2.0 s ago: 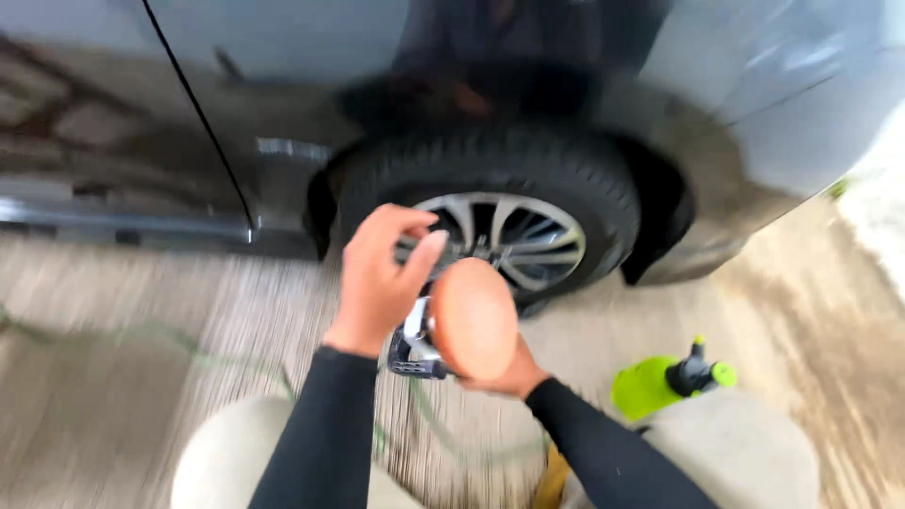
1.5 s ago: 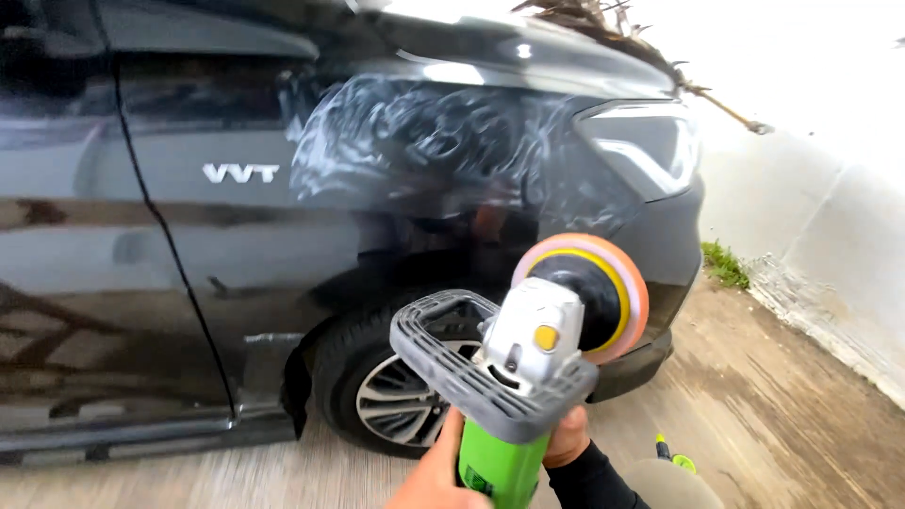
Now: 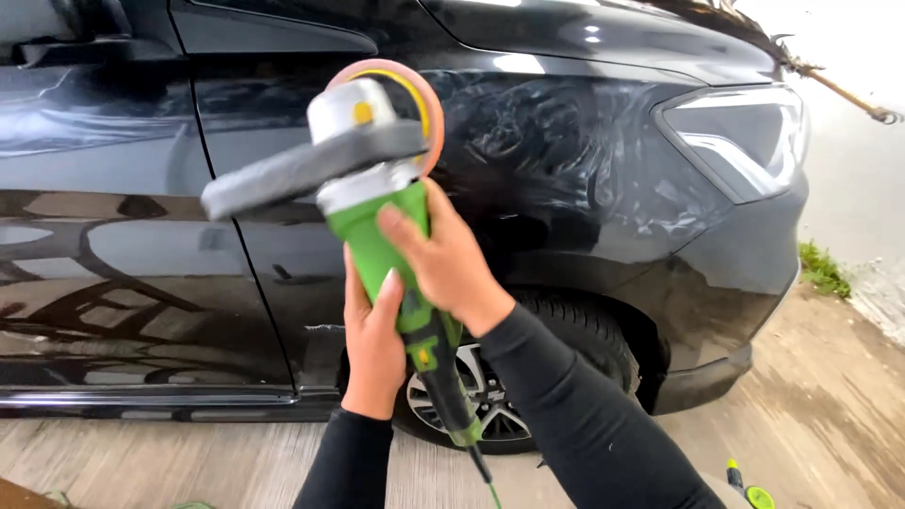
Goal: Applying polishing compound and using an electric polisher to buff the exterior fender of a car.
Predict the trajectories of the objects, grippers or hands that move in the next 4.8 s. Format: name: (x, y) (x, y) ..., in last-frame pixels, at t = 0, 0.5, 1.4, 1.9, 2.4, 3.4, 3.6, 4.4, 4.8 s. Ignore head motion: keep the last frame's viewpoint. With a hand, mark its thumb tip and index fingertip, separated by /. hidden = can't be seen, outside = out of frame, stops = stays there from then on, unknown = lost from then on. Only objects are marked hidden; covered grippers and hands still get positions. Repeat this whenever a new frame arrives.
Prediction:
green electric polisher with orange pad: (376, 219) (407, 307) (667, 330) (707, 327) (693, 339) (694, 347) (674, 345) (508, 330) (441, 323)
left hand: (389, 277)/(345, 236) (433, 370)/(397, 317) (629, 431)/(589, 339) (631, 462)/(595, 366) (746, 355)/(712, 255) (755, 360)/(707, 293) (726, 360)/(676, 291) (446, 378)/(425, 302) (347, 378)/(335, 305)
right hand: (373, 217)/(385, 179) (437, 325)/(437, 263) (720, 356)/(662, 318) (774, 351)/(686, 304) (753, 359)/(694, 328) (732, 373)/(675, 344) (713, 367)/(664, 341) (530, 343)/(513, 314) (458, 340)/(449, 308)

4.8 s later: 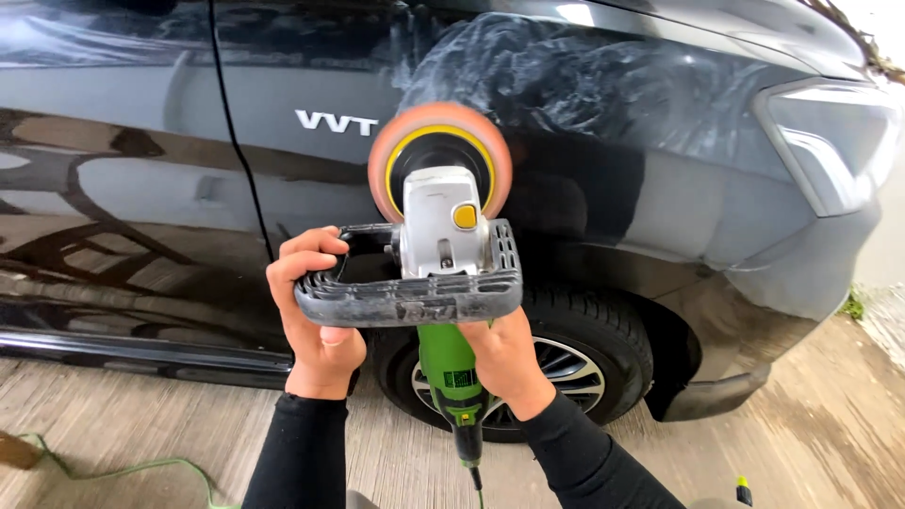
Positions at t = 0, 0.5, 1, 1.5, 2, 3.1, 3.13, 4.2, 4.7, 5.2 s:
green electric polisher with orange pad: (448, 294) (417, 289) (500, 299) (617, 324) (711, 350) (651, 354) (643, 352) (469, 308) (663, 335) (737, 307)
left hand: (342, 347)/(334, 265) (293, 352)/(293, 270) (411, 349)/(393, 270) (589, 364)/(550, 274) (774, 386)/(716, 291) (678, 398)/(642, 301) (660, 396)/(625, 299) (366, 384)/(347, 294) (673, 377)/(626, 282) (782, 299)/(726, 221)
right hand: (464, 313)/(456, 278) (425, 305)/(439, 251) (511, 321)/(493, 298) (626, 340)/(616, 307) (735, 364)/(695, 345) (668, 359)/(642, 329) (655, 357)/(633, 327) (476, 326)/(484, 277) (703, 336)/(667, 325) (788, 305)/(716, 297)

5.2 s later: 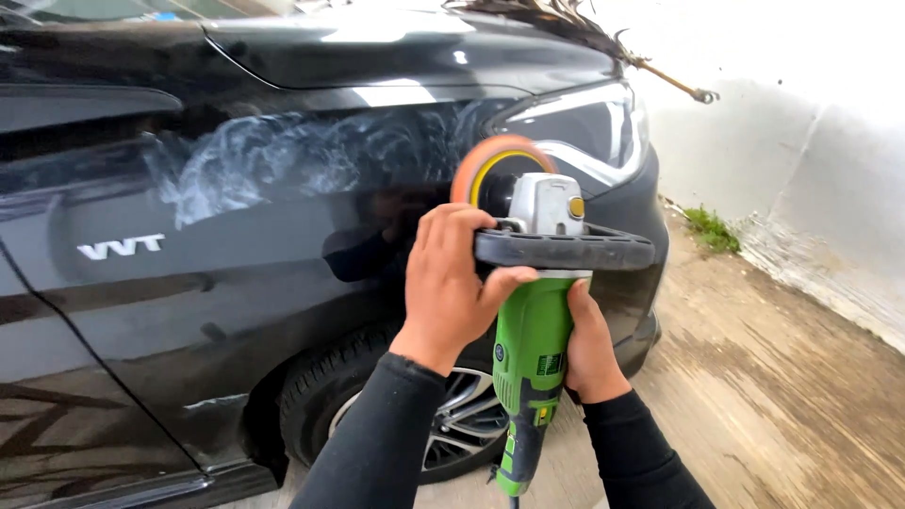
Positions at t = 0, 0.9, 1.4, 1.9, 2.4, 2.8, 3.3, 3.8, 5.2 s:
green electric polisher with orange pad: (537, 290) (325, 299) (263, 300) (394, 275) (500, 213) (503, 173) (348, 187) (190, 216) (485, 204)
left hand: (539, 278)/(489, 227) (201, 354)/(188, 287) (77, 377)/(93, 303) (300, 309)/(279, 257) (464, 157)/(411, 139) (470, 77)/(418, 67) (222, 132)/(192, 113) outside (415, 152)/(371, 128)
right hand: (582, 275)/(538, 283) (331, 295)/(336, 267) (245, 296)/(280, 254) (397, 260)/(398, 246) (526, 189)/(504, 209) (548, 141)/(520, 159) (355, 158)/(353, 169) (153, 189)/(198, 196) (508, 168)/(480, 191)

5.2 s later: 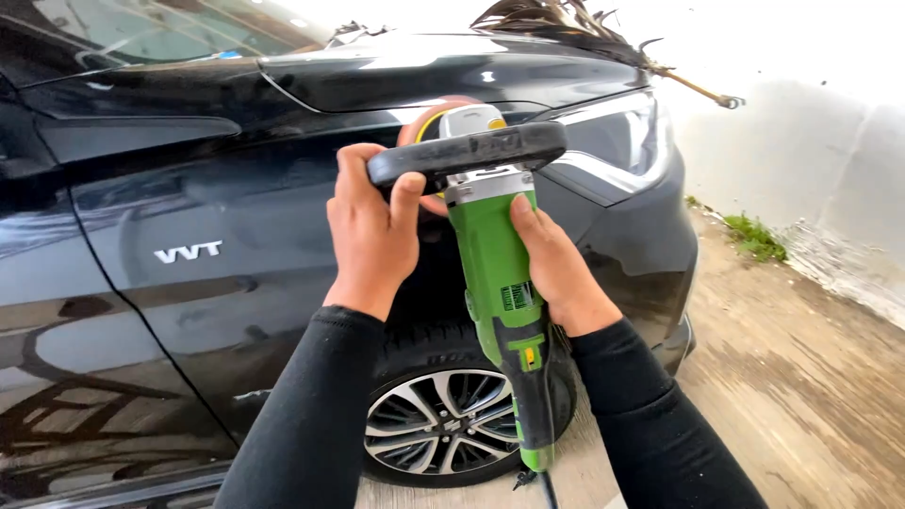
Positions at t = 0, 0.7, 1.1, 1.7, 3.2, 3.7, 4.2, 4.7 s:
green electric polisher with orange pad: (491, 223) (442, 233) (335, 254) (269, 281) (531, 292) (441, 305) (357, 332) (297, 344)
left hand: (419, 177)/(384, 158) (361, 200)/(329, 171) (196, 261)/(188, 228) (98, 327)/(114, 284) (504, 292)/(456, 243) (364, 340)/(341, 278) (230, 390)/(226, 323) (149, 434)/(155, 363)
right hand: (512, 189)/(490, 212) (455, 203)/(443, 211) (334, 235)/(344, 228) (260, 270)/(287, 251) (572, 282)/(546, 273) (467, 293)/(446, 288) (368, 327)/(375, 287) (298, 339)/(317, 291)

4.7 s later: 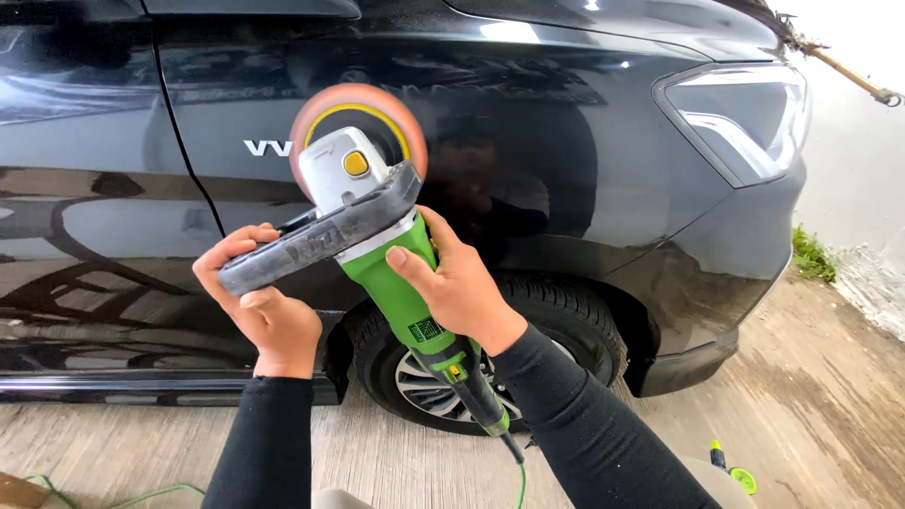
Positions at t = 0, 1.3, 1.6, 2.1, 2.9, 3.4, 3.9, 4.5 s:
green electric polisher with orange pad: (385, 257) (640, 273) (653, 301) (525, 295) (411, 291) (562, 295) (683, 321) (669, 344)
left hand: (253, 311)/(253, 247) (626, 277)/(574, 205) (668, 306)/(616, 234) (469, 336)/(445, 258) (303, 368)/(291, 292) (517, 344)/(481, 267) (714, 355)/(654, 268) (698, 371)/(651, 290)
right hand: (387, 252)/(405, 209) (680, 267)/(641, 267) (706, 297)/(656, 293) (546, 299)/(527, 282) (426, 306)/(442, 248) (564, 312)/(545, 298) (623, 335)/(606, 318) (649, 383)/(636, 367)

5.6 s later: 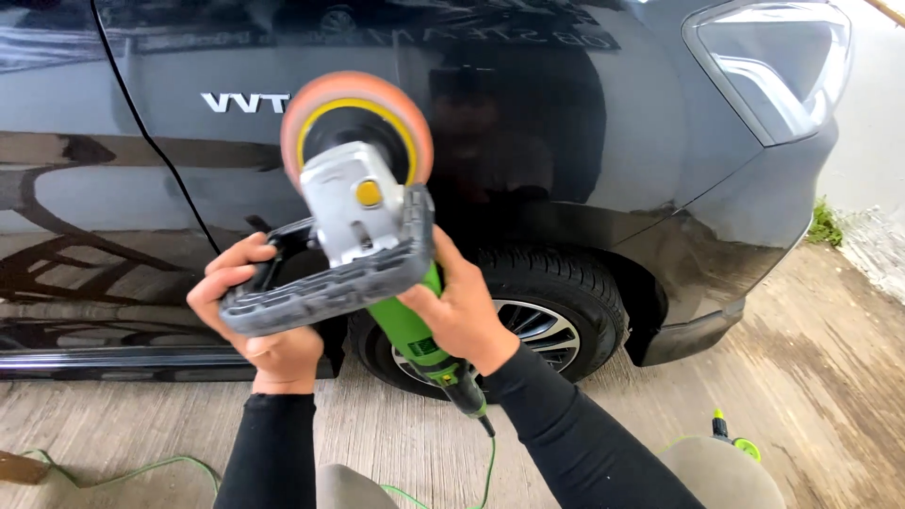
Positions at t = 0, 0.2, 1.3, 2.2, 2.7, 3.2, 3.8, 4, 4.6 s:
green electric polisher with orange pad: (379, 271) (375, 267) (679, 292) (495, 264) (382, 255) (503, 268) (659, 313) (634, 323) (451, 261)
left hand: (267, 356)/(253, 271) (252, 362)/(243, 275) (708, 315)/(659, 232) (414, 312)/(393, 234) (268, 340)/(261, 265) (429, 328)/(408, 258) (671, 346)/(628, 264) (632, 367)/(592, 283) (342, 320)/(334, 247)
right hand: (398, 287)/(409, 225) (392, 278)/(410, 211) (725, 296)/(674, 285) (507, 276)/(494, 254) (399, 269)/(413, 205) (532, 279)/(517, 253) (633, 307)/(609, 283) (604, 314)/(585, 287) (469, 283)/(469, 246)

